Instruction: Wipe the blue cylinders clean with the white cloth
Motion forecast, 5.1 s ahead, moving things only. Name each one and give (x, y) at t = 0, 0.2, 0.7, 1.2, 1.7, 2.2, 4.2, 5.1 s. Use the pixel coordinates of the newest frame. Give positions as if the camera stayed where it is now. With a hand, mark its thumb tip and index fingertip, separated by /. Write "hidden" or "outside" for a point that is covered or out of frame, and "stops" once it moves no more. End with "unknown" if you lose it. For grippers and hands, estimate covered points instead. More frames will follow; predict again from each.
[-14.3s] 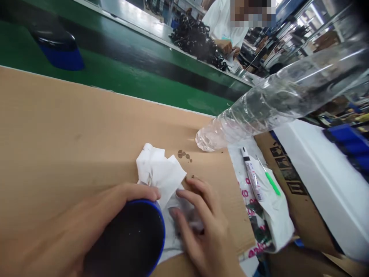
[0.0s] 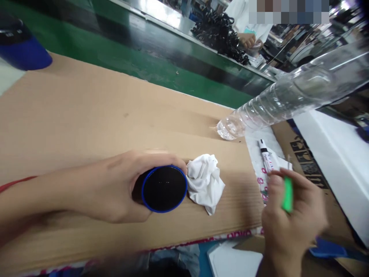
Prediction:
blue cylinder with black top: (162, 189) (164, 184) (168, 191) (171, 192) (173, 198) (173, 196) (184, 200) (185, 195)
green-handled screwdriver: (287, 191) (253, 165) (269, 184) stops
left hand: (147, 202)/(186, 185) (161, 198)/(190, 174) (171, 199)/(192, 165) (176, 209)/(200, 170) (173, 211)/(212, 168) (176, 216)/(210, 172) (178, 212)/(205, 160) (191, 193)/(202, 141)
right hand: (257, 174)/(265, 165) (242, 170)/(254, 159) (177, 208)/(195, 165) (202, 210)/(223, 161) (158, 209)/(189, 149) (180, 211)/(202, 149) (167, 236)/(227, 165) (223, 177)/(199, 157)

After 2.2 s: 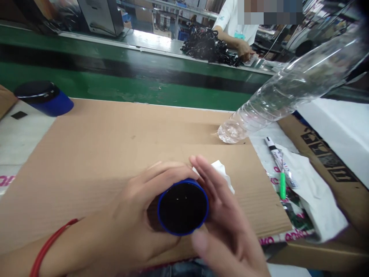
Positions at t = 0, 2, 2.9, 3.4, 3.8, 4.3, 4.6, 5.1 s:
blue cylinder with black top: (181, 207) (189, 210) (192, 206) (191, 221) (192, 216) (165, 126) (177, 89) (166, 76)
blue cylinder with black top: (45, 99) (45, 99) (45, 99) (45, 99) (45, 99) (30, 88) (46, 71) (144, 150)
left hand: (187, 227)/(209, 183) (187, 222)/(202, 173) (198, 202)/(201, 154) (189, 233)/(193, 176) (179, 267)/(167, 130) (72, 94)/(46, 55) (76, 73)/(37, 38) (126, 116)/(149, 133)
right hand: (189, 221)/(200, 161) (179, 245)/(219, 176) (224, 185)/(200, 168) (209, 184)/(172, 169) (198, 232)/(181, 176) (157, 137)/(161, 106) (166, 79)/(175, 74) (146, 180)/(155, 115)

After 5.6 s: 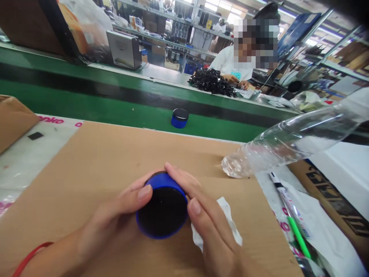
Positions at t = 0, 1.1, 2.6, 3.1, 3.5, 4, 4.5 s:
blue cylinder with black top: (162, 206) (169, 212) hidden (171, 236) (169, 227) (173, 228) (170, 226)
left hand: (156, 183)/(177, 180) (174, 268)/(174, 172) unknown
right hand: (178, 211)/(170, 170) (172, 215)/(160, 180) (183, 191)/(174, 182) (185, 183)/(173, 192) (167, 208)/(170, 206) (188, 205)/(188, 215) (168, 210)/(177, 209)

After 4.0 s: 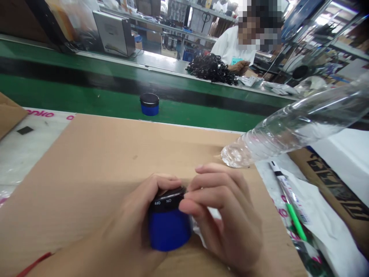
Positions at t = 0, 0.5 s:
left hand: (174, 223)/(185, 192) (172, 215)/(184, 191)
right hand: (184, 196)/(184, 206) (163, 202)/(173, 200)

